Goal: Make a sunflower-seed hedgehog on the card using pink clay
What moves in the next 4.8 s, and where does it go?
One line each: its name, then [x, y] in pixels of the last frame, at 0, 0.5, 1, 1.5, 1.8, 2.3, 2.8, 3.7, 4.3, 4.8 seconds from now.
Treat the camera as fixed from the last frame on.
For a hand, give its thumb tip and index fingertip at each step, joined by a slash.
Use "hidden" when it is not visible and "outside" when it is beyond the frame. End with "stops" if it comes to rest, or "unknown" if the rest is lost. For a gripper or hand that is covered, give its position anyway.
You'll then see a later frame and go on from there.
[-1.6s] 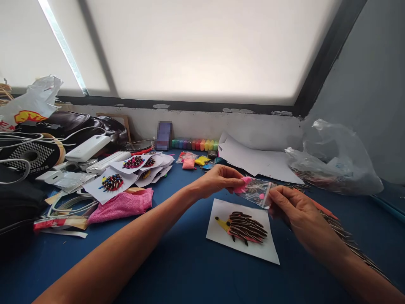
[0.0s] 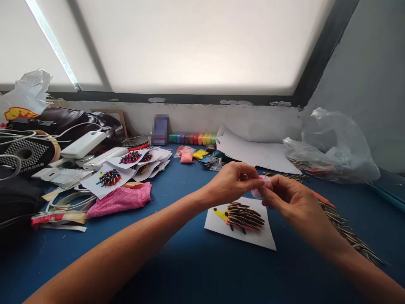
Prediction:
small clear bag of pink clay: [262, 185] [263, 176] [260, 175] [261, 174] [256, 173] [252, 175] [250, 179] [264, 178] [266, 186] [273, 185]
left hand: [272, 182]/[261, 190] [269, 173]/[265, 181] [270, 178]/[263, 180] [259, 172]/[258, 168] [259, 176]/[253, 176] [266, 183]/[251, 178] [266, 191]/[258, 184] [267, 182]/[259, 183] [272, 189]/[263, 195] [277, 193]/[270, 198]
right hand: [256, 185]/[263, 195] [262, 183]/[275, 192] [266, 187]/[260, 181] [260, 187]/[259, 187] [263, 183]/[262, 185] [259, 188]/[257, 190] [256, 192]/[252, 191] [268, 183]/[265, 183] [259, 190]/[258, 192] [257, 188]/[263, 195]

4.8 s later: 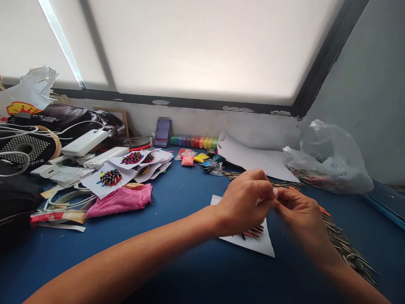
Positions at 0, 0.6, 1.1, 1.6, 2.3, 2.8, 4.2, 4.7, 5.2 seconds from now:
small clear bag of pink clay: [273, 193] [265, 194] [260, 196] [256, 200] [255, 197] [257, 198] [260, 195] [257, 194] [232, 196]
left hand: [277, 201]/[270, 206] [275, 184]/[269, 193] [269, 192]/[260, 193] [266, 195]/[254, 204] [260, 196]/[253, 195] [262, 194]/[257, 200] [273, 187]/[262, 197] [269, 182]/[256, 193] [250, 185]/[253, 183]
right hand: [259, 195]/[264, 202] [269, 189]/[265, 193] [259, 197]/[259, 200] [256, 199]/[257, 206] [260, 197]/[254, 198] [261, 197]/[260, 203] [266, 197]/[260, 195] [266, 195]/[264, 194] [279, 183]/[273, 184]

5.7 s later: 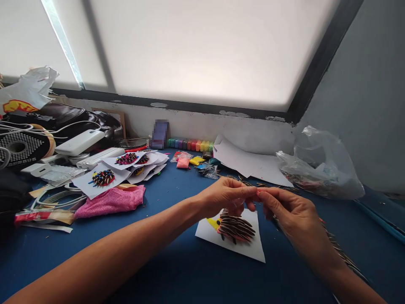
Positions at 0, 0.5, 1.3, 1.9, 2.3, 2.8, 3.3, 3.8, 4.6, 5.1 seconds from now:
small clear bag of pink clay: [238, 204] [237, 205] [248, 198] [243, 200] hidden hidden hidden hidden hidden hidden
small pink clay ball: [258, 193] [256, 192] [263, 190] [262, 193] [285, 182] [257, 196] [258, 193] [254, 196] [246, 201] [248, 200]
small pink clay ball: hidden hidden hidden hidden [248, 182] [227, 177] stops
left hand: [262, 189]/[256, 204] [261, 192]/[249, 204] [267, 187]/[259, 199] [269, 194]/[258, 203] [251, 183]/[248, 188] [230, 175]/[226, 180] [230, 177]/[229, 179] [230, 182]/[230, 180] [229, 178]/[229, 181] [232, 180]/[229, 182]
right hand: [259, 192]/[251, 197] [250, 203]/[253, 187] [264, 195]/[258, 191] [261, 196]/[258, 199] [282, 183]/[279, 184] [255, 193]/[255, 199] [258, 191]/[252, 191] [248, 200]/[249, 202] [246, 200]/[246, 202] [250, 201]/[249, 206]

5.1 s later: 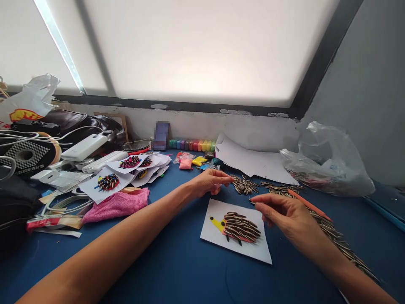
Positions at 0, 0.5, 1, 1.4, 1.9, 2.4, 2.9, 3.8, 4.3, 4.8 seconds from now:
small clear bag of pink clay: hidden [212, 192] [211, 193] [210, 197] [211, 198] [211, 198] [218, 201] [212, 198] stops
small pink clay ball: [253, 202] [256, 204] [257, 215] [245, 217] [239, 216] [237, 219] stops
small pink clay ball: [232, 179] [227, 180] [227, 185] [228, 189] [229, 190] [229, 190] [242, 194] [251, 217] [250, 220] [250, 221]
left hand: [236, 181]/[233, 183] [229, 179]/[226, 189] [231, 184]/[224, 189] [231, 190]/[228, 189] [232, 191]/[228, 191] [232, 191]/[228, 192] [246, 192]/[238, 200] [231, 187]/[230, 192] stops
right hand: [254, 203]/[254, 207] [251, 201]/[256, 214] [252, 210]/[255, 217] [245, 214]/[242, 221] [238, 214]/[237, 220] [237, 213]/[235, 218] [249, 205]/[250, 199] [249, 213]/[251, 221] [247, 214]/[250, 224] [249, 215]/[249, 224]

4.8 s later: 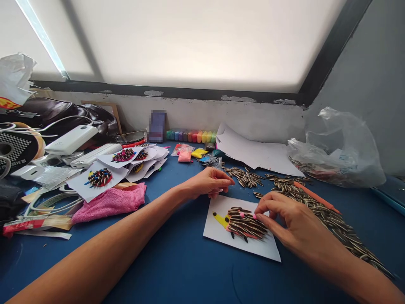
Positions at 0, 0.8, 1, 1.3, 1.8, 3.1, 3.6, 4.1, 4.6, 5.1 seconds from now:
small clear bag of pink clay: [214, 193] [214, 193] [214, 193] [214, 194] [216, 190] [279, 171] [279, 182] [282, 186] [280, 188] [274, 179]
left hand: [236, 182]/[235, 187] [236, 182]/[235, 187] [237, 182]/[235, 186] [238, 182]/[235, 187] [237, 176]/[236, 182] [278, 168]/[271, 176] [284, 167]/[274, 182] [291, 178]/[270, 184] [288, 179]/[279, 182] [274, 169]/[264, 174]
right hand: [256, 211]/[256, 220] [257, 211]/[255, 217] [259, 209]/[257, 217] [263, 214]/[264, 224] [263, 214]/[266, 221] [298, 175]/[289, 188] [289, 182]/[285, 193] [285, 184]/[281, 193] [285, 185]/[283, 193] [287, 183]/[299, 194]

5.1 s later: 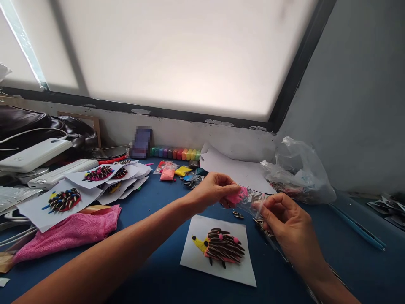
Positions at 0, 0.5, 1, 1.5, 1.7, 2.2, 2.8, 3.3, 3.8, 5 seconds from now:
small clear bag of pink clay: [246, 198] [249, 202] [245, 207] [247, 208] [247, 207] [248, 205] [248, 204] [245, 209] [246, 206] [247, 205]
left hand: [245, 188]/[239, 192] [250, 201]/[246, 200] [246, 205]/[238, 204] [246, 207]/[247, 205] [246, 207]/[240, 200] [245, 206]/[248, 206] [243, 204]/[243, 204] [246, 212]/[240, 212] [245, 202]/[242, 204] [244, 200]/[238, 208]
right hand: [255, 202]/[266, 211] [254, 201]/[248, 205] [249, 205]/[250, 212] [249, 206]/[246, 205] [250, 205]/[246, 206] [251, 205]/[246, 202] [250, 203]/[248, 201] [239, 216]/[239, 211] [248, 204]/[249, 212] [249, 205]/[249, 205]

